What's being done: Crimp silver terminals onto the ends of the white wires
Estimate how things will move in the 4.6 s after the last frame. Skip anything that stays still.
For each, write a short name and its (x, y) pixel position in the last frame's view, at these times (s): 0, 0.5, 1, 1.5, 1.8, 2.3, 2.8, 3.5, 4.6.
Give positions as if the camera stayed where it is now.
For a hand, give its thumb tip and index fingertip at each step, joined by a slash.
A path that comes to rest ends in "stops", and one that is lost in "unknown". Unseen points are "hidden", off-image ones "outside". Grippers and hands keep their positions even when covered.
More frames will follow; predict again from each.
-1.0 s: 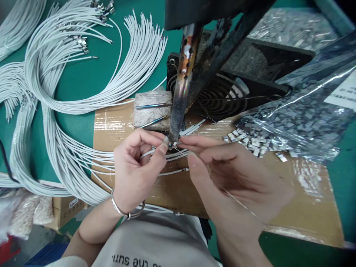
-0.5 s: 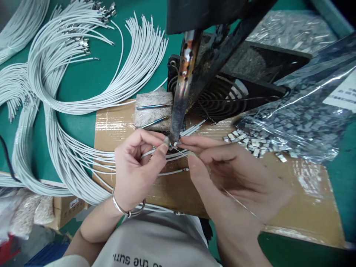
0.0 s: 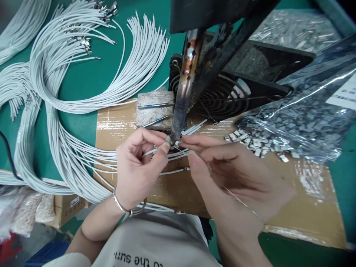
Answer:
white wire with silver terminal: (150, 152) (150, 152) (150, 152) (150, 153) (150, 153) (150, 153) (151, 154) (151, 154) (179, 203)
thin solder wire: (238, 199) (238, 200) (234, 199) (235, 199) (234, 200) (234, 199) (231, 197) (226, 196) outside
left hand: (169, 145)/(166, 150) (170, 145)/(167, 150) (168, 145)/(165, 150) (170, 146)/(167, 151) (170, 146)/(166, 151) (169, 144)/(167, 151) (168, 145)/(166, 151) (168, 146)/(168, 152) (172, 188)/(179, 192)
right hand: (187, 155)/(194, 163) (188, 155)/(194, 163) (188, 154)/(191, 163) (188, 152)/(192, 163) (187, 156)/(191, 163) (186, 155)/(191, 162) (184, 155)/(190, 161) (184, 154)/(186, 158) outside/(314, 162)

